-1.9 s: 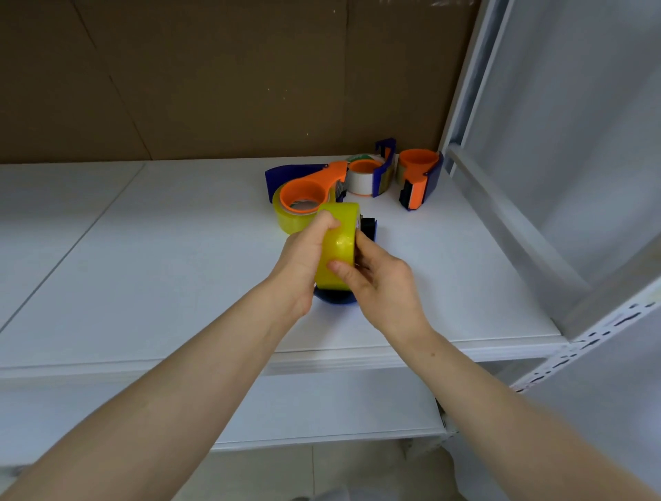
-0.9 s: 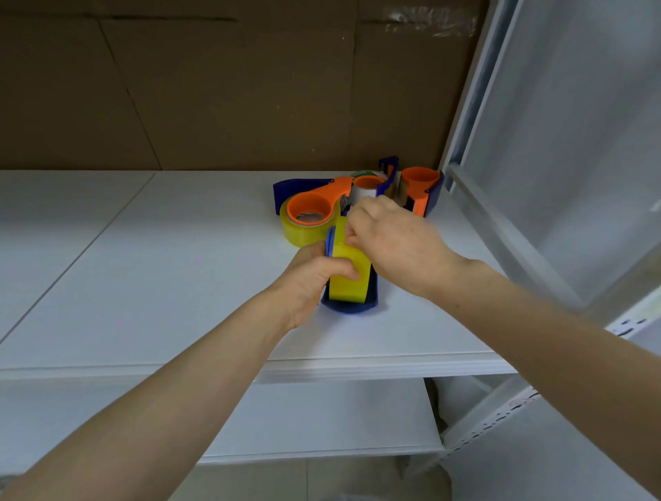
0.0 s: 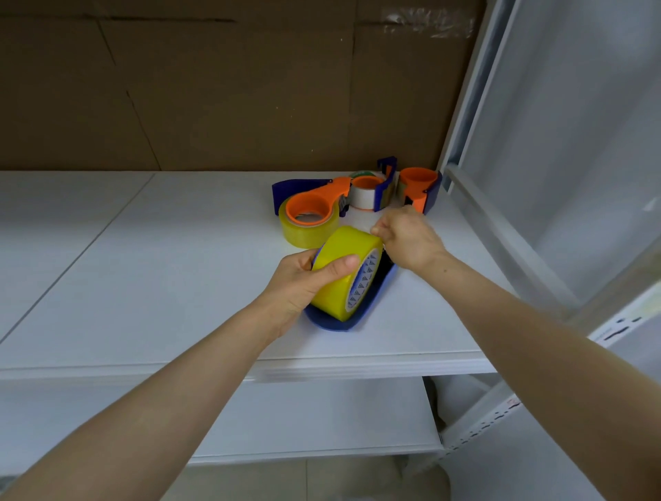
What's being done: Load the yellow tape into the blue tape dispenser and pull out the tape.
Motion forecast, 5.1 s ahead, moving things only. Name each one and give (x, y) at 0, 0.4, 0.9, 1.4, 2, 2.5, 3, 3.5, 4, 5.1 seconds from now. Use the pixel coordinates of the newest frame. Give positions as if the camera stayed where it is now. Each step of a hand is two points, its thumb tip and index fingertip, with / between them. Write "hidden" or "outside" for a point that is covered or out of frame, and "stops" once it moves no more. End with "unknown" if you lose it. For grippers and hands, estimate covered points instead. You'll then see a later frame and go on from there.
blue tape dispenser: (370, 291) (366, 272) (358, 281) (363, 276) (367, 276) (366, 274) (360, 272) (354, 269) (351, 244) (336, 216)
thick yellow tape roll: (346, 272) (349, 256) (341, 264) (340, 271) (342, 271) (341, 270) (335, 267) (327, 269) (323, 265) (345, 271)
left hand: (367, 263)/(356, 252) (362, 279)/(360, 250) (356, 274)/(351, 257) (350, 292)/(351, 269) (351, 294)/(351, 270) (350, 288)/(350, 265) (347, 283)/(347, 263) (340, 282)/(342, 260) (340, 229)/(337, 231) (366, 246)/(352, 242)
right hand: (374, 225)/(377, 232) (377, 200)/(380, 207) (367, 220)/(370, 235) (360, 215)/(363, 217) (370, 218)/(367, 212) (368, 227)/(370, 226) (369, 217)/(369, 220) (361, 211)/(361, 216) (366, 188)/(366, 192) (375, 218)/(372, 225)

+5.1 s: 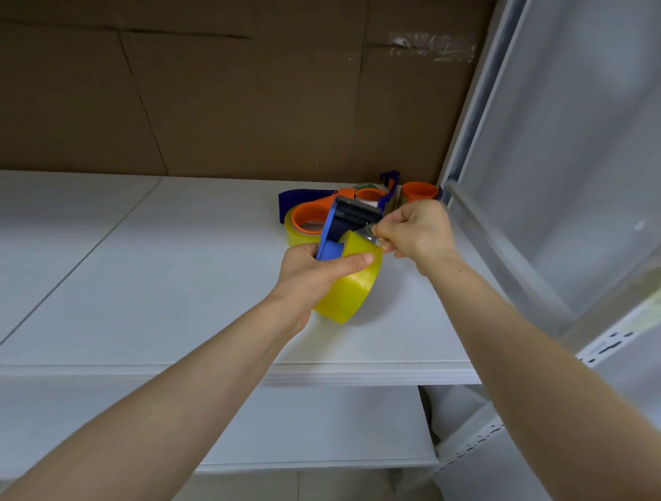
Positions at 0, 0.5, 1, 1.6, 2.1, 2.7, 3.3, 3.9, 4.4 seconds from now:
blue tape dispenser: (343, 225) (347, 223) (362, 230) (364, 232) (362, 228) (370, 230) (364, 232) (371, 234) (364, 236)
thick yellow tape roll: (350, 279) (353, 279) (344, 269) (338, 268) (336, 264) (341, 266) (334, 263) stops
left hand: (372, 255)/(357, 252) (369, 231)/(352, 260) (370, 239)/(365, 255) (356, 242)/(360, 244) (349, 234)/(354, 241) (364, 235)/(354, 254) (344, 236)/(351, 243) (347, 245)/(345, 257) (334, 232)/(336, 251)
right hand: (380, 229)/(377, 236) (383, 213)/(379, 213) (376, 194)/(377, 193) (372, 185)/(378, 190) (372, 181)/(372, 182) (389, 174)/(390, 177) (366, 174)/(364, 178) (392, 170)/(394, 171) (390, 156)/(388, 155)

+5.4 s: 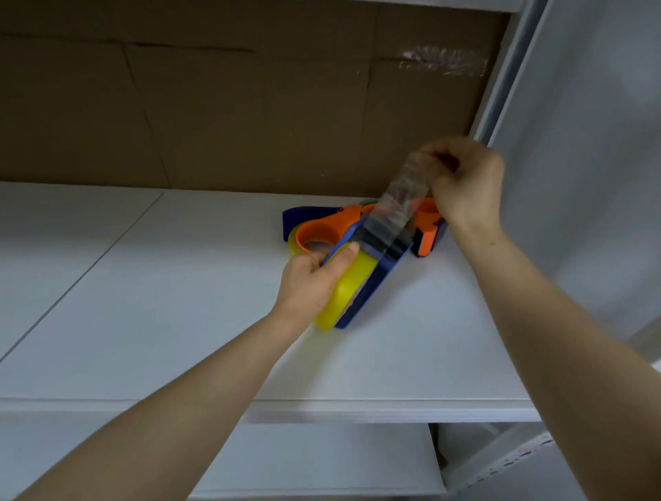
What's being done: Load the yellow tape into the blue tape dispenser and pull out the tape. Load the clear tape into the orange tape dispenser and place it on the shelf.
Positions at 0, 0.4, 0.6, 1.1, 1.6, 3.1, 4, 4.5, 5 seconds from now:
blue tape dispenser: (376, 258) (380, 262) (378, 263) (377, 265) (378, 263) (392, 264) (419, 248) (429, 245) (429, 245)
thick yellow tape roll: (347, 287) (343, 292) (342, 294) (341, 294) (342, 291) (383, 299) (417, 277) (433, 292) (433, 292)
orange tape dispenser: (427, 225) (427, 225) (427, 225) (427, 225) (427, 225) (427, 225) (463, 199) (360, 254) (277, 249)
pale beige tape roll: hidden hidden (415, 218) (415, 218) (415, 218) (415, 218) (445, 184) (323, 246) (263, 277)
left hand: (357, 243)/(347, 272) (347, 257)/(339, 283) (342, 261)/(344, 283) (341, 261)/(344, 282) (340, 251)/(343, 274) (366, 266)/(356, 244) (418, 310)/(392, 263) (326, 264)/(318, 188) (278, 295)/(264, 249)
right hand: (424, 151)/(417, 148) (390, 231)/(390, 230) (366, 241)/(349, 250) (367, 209)/(360, 225) (379, 223)/(368, 228) (401, 239)/(421, 261) (447, 207)/(466, 183) (362, 254)/(348, 235) (320, 280)/(306, 264)

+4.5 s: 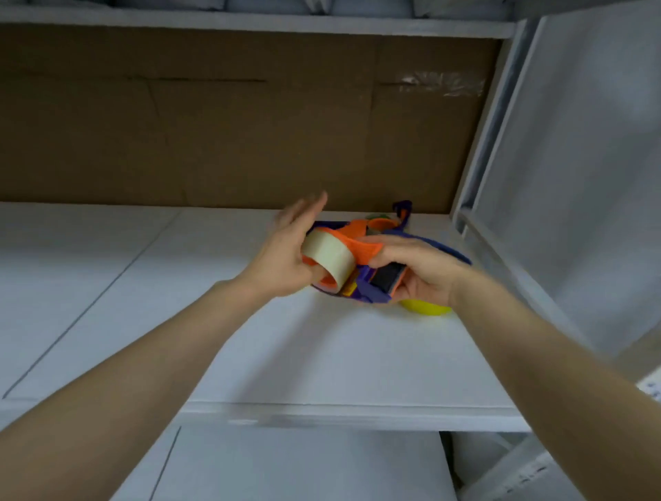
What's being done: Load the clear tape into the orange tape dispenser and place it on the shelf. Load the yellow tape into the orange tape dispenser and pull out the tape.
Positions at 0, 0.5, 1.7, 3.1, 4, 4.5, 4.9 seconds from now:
orange tape dispenser: (362, 264) (287, 260) (288, 295) (283, 309) stops
pale beige tape roll: (328, 258) (272, 288) (375, 319) hidden hidden hidden hidden
left hand: (331, 275)/(323, 204) (286, 305)/(274, 262) (277, 270)/(267, 273) (44, 307)/(24, 288) outside outside outside
right hand: (364, 265)/(351, 247) (326, 290)/(312, 275) (354, 330)/(353, 275) (126, 290)/(126, 262) outside outside outside

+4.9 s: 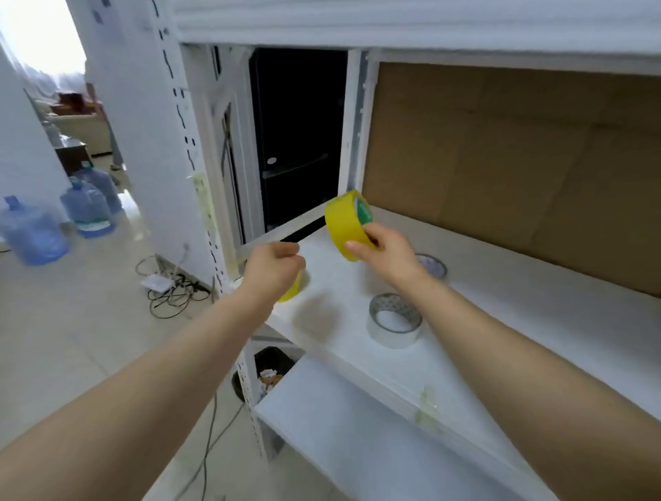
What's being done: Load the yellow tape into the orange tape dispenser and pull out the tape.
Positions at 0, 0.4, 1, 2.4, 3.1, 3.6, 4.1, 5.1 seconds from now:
yellow tape roll with green core: (350, 224) (553, 319) hidden outside outside outside outside outside
left hand: (303, 261)/(303, 249) (493, 307)/(506, 315) unknown
right hand: (347, 244)/(356, 250) (545, 348)/(546, 328) unknown

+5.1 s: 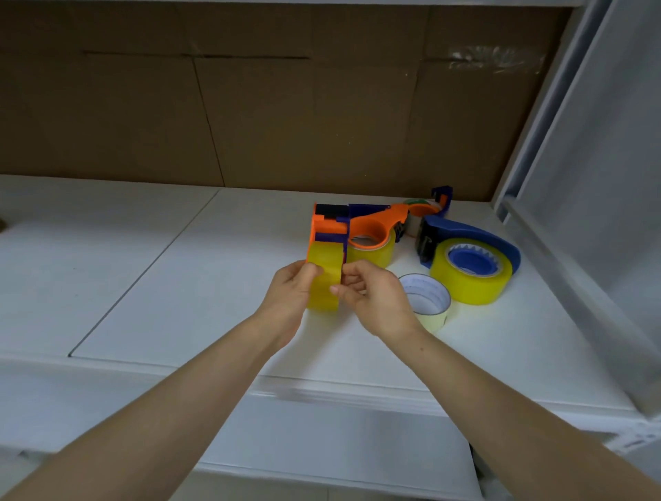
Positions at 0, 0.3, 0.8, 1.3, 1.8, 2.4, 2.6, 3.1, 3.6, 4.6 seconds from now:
orange tape dispenser: (328, 236) (332, 235) (327, 234) (315, 240) (299, 230) (314, 231) (306, 221) (330, 233) (326, 237) (335, 240)
yellow tape roll with green core: (324, 275) (327, 277) (326, 279) (345, 271) (367, 246) (365, 252) (357, 256) (350, 278) (337, 283) (342, 291)
left hand: (318, 269)/(331, 271) (321, 270)/(333, 269) (313, 250)/(335, 266) (328, 261)/(341, 261) (299, 238)/(312, 234) (359, 244)/(354, 230) (359, 264)/(343, 233) (362, 289)/(361, 258) (340, 306)/(349, 273) (341, 288)/(353, 279)
right hand: (329, 285)/(333, 275) (324, 281)/(342, 248) (323, 288)/(331, 247) (324, 291)/(344, 249) (391, 239)/(396, 205) (368, 230)/(357, 222) (384, 214)/(351, 227) (358, 257)/(338, 251) (339, 286)/(330, 277) (344, 267)/(342, 265)

